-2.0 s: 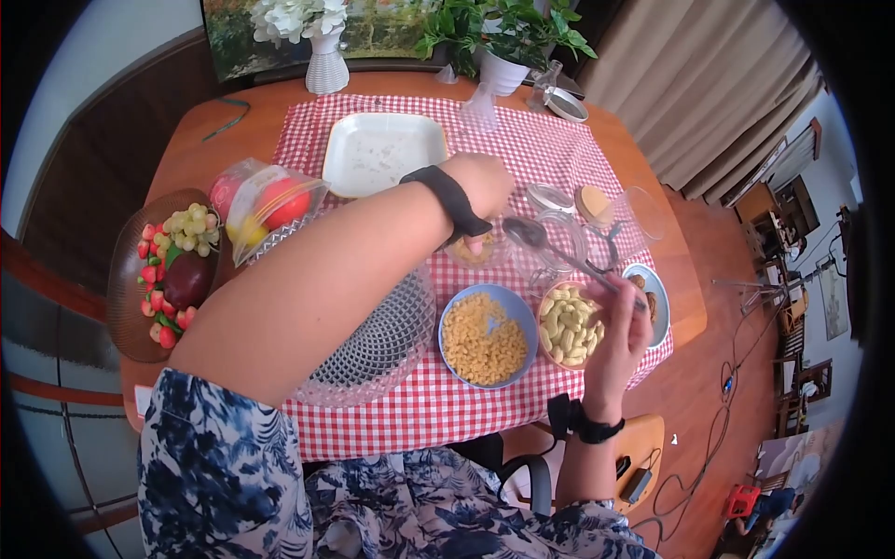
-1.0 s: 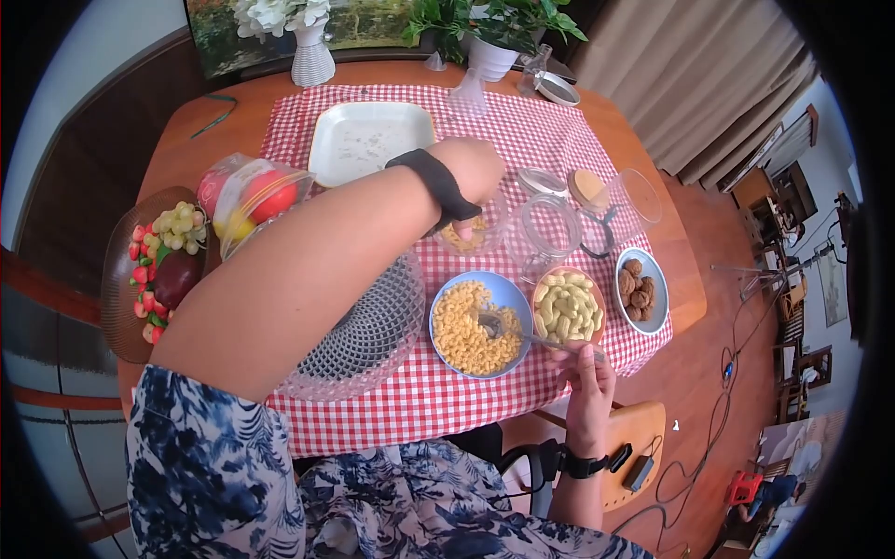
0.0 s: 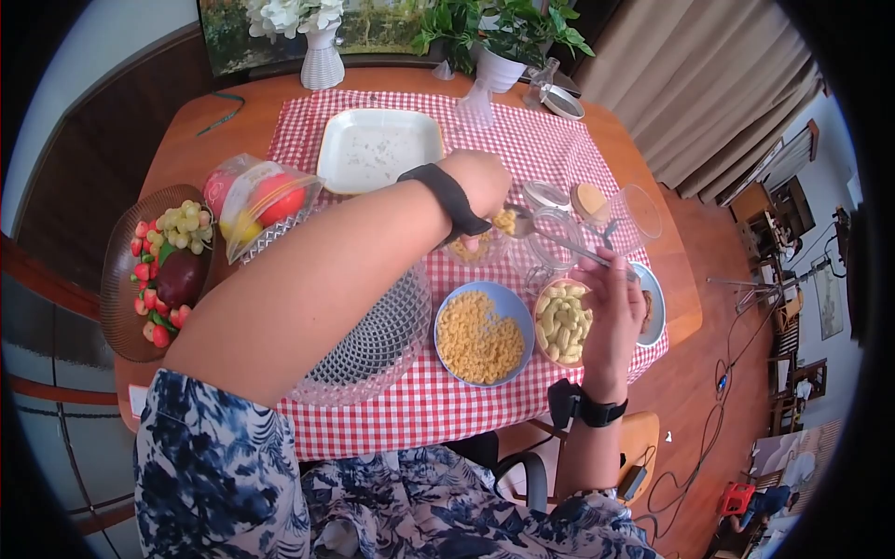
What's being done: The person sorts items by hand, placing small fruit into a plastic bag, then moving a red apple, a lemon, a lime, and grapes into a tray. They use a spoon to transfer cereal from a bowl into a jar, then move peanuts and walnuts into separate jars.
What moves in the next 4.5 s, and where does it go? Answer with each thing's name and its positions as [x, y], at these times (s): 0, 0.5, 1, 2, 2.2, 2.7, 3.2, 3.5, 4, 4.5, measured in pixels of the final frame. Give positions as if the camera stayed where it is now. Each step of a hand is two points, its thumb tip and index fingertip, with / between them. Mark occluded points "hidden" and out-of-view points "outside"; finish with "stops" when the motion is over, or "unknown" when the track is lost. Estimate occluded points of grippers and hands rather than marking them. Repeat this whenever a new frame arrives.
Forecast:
metal spoon: [557, 240] [515, 362] [514, 346] [539, 324] [558, 276] [547, 293] [552, 324] [534, 344] [542, 324] [547, 246]
right hand: [626, 264]/[602, 256] [585, 366]/[564, 363] [579, 364]/[558, 357] [613, 330]/[592, 328] [633, 292]/[611, 287] [620, 317]/[599, 307] [611, 349]/[592, 341] [591, 354]/[568, 348] [612, 331]/[590, 328] [610, 273]/[587, 261]

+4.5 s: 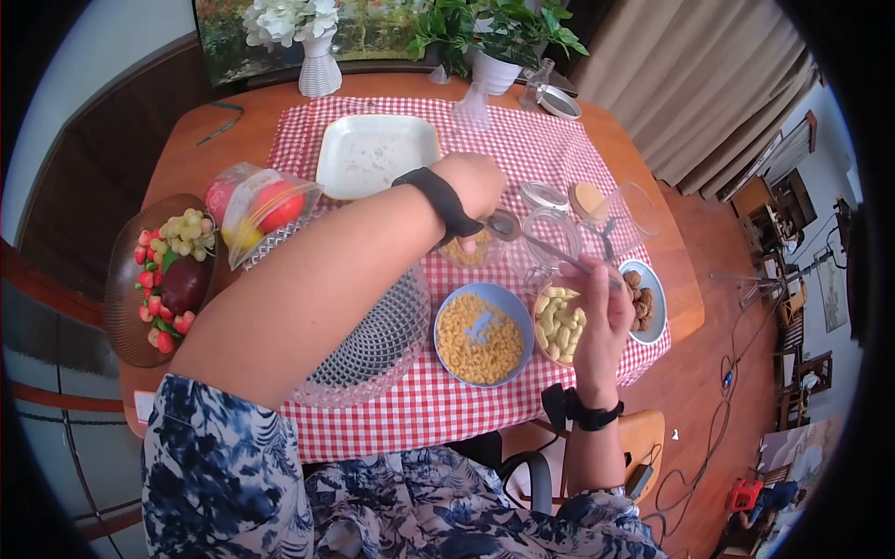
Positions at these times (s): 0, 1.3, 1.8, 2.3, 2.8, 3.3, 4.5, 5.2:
metal spoon: [543, 246] [533, 348] [538, 329] [546, 238] [529, 358] [534, 347] [550, 270] [525, 341]
right hand: [606, 271]/[583, 260] [589, 355]/[567, 350] [606, 333]/[584, 331] [606, 256]/[581, 249] [587, 370]/[568, 368] [590, 355]/[569, 350] [620, 294]/[596, 285] [583, 357]/[564, 351]

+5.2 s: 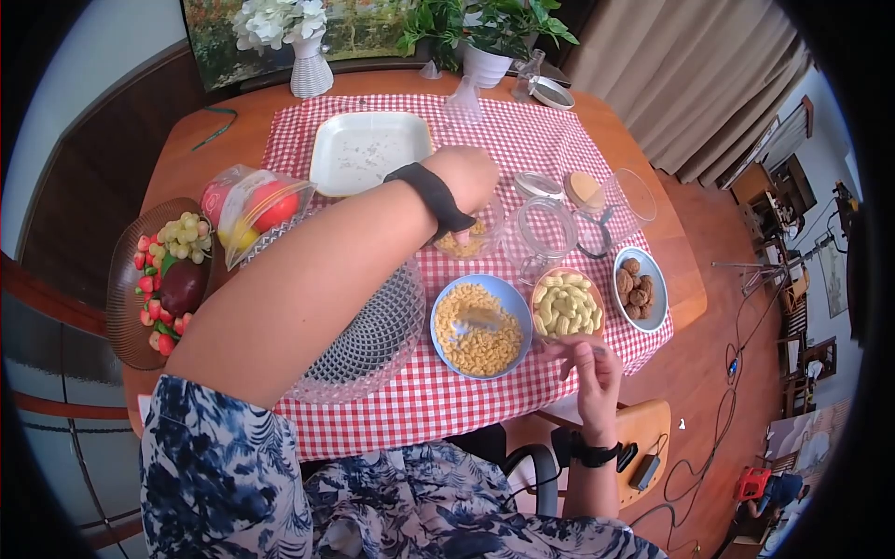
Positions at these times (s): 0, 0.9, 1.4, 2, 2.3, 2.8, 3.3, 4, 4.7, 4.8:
metal spoon: [523, 331] [528, 326] [543, 227] [526, 339] [541, 322] [530, 331] [555, 247] [520, 347] [542, 321] [535, 333]
right hand: [582, 346]/[563, 340] [598, 327]/[573, 327] [609, 243]/[585, 236] [589, 346]/[569, 341] [596, 338]/[576, 330] [595, 330]/[570, 330] [627, 264]/[603, 257] [580, 349]/[558, 347] [594, 341]/[577, 331] [589, 343]/[569, 336]

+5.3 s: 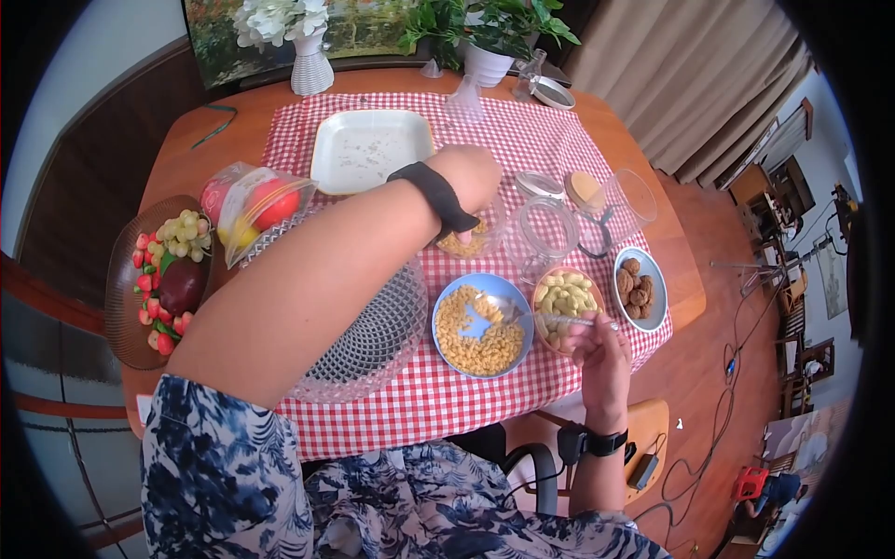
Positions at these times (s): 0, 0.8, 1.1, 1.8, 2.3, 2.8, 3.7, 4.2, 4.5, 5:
metal spoon: [540, 314] [523, 328] [527, 344] [528, 335] [540, 311] [540, 229] [523, 346] [529, 335] [529, 334] [561, 233]
right hand: [608, 317]/[584, 315] [589, 336]/[566, 331] [589, 355]/[567, 348] [585, 341]/[562, 338] [611, 313]/[588, 312] [597, 246]/[574, 236] [581, 351]/[560, 345] [586, 339]/[563, 336] [595, 329]/[570, 329] [628, 253]/[602, 244]

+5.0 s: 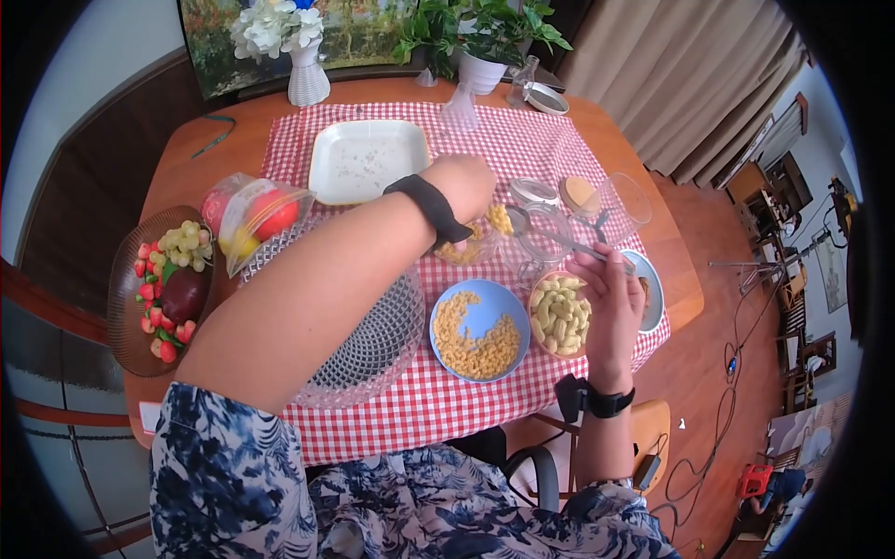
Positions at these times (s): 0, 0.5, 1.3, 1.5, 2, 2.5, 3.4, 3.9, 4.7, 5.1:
metal spoon: [554, 238] [507, 336] [514, 340] [520, 337] [556, 259] [547, 283] [548, 321] [531, 336] [534, 239] [507, 347]
right hand: [620, 255]/[595, 248] [570, 346]/[548, 341] [571, 341]/[546, 340] [581, 338]/[557, 337] [624, 274]/[600, 267] [621, 299]/[598, 289] [601, 338]/[583, 331] [593, 333]/[570, 333] [587, 262]/[567, 250] [574, 350]/[551, 349]

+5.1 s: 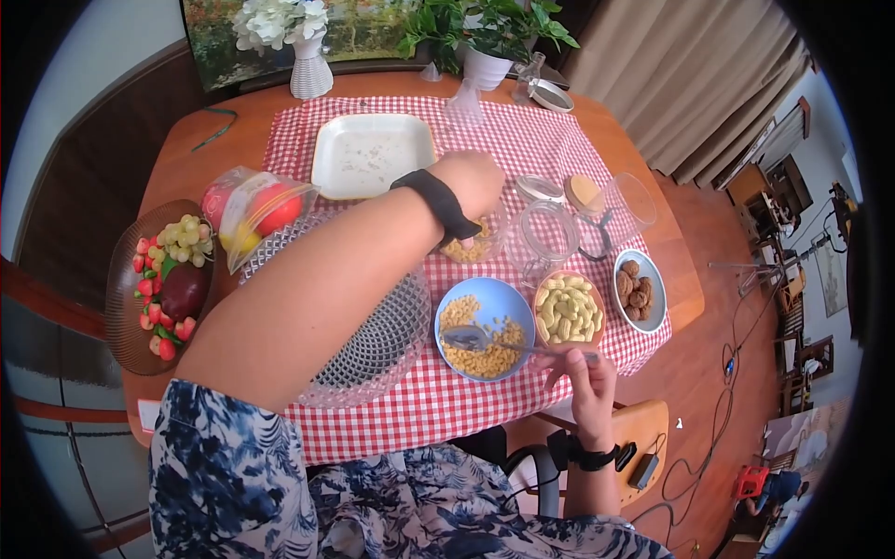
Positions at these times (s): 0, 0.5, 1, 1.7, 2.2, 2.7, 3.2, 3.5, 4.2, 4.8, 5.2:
metal spoon: [513, 347] [532, 332] [536, 325] [548, 283] [542, 355] [551, 322] [533, 340] [555, 286] [513, 342] [552, 322] [523, 351]
right hand: [581, 351]/[557, 349] [588, 343]/[568, 336] [604, 329]/[580, 328] [619, 305]/[596, 294] [604, 359]/[583, 357] [607, 339]/[586, 334] [602, 338]/[579, 337] [628, 296]/[605, 290] [574, 355]/[553, 346] [599, 344]/[581, 334] [575, 353]/[552, 349]

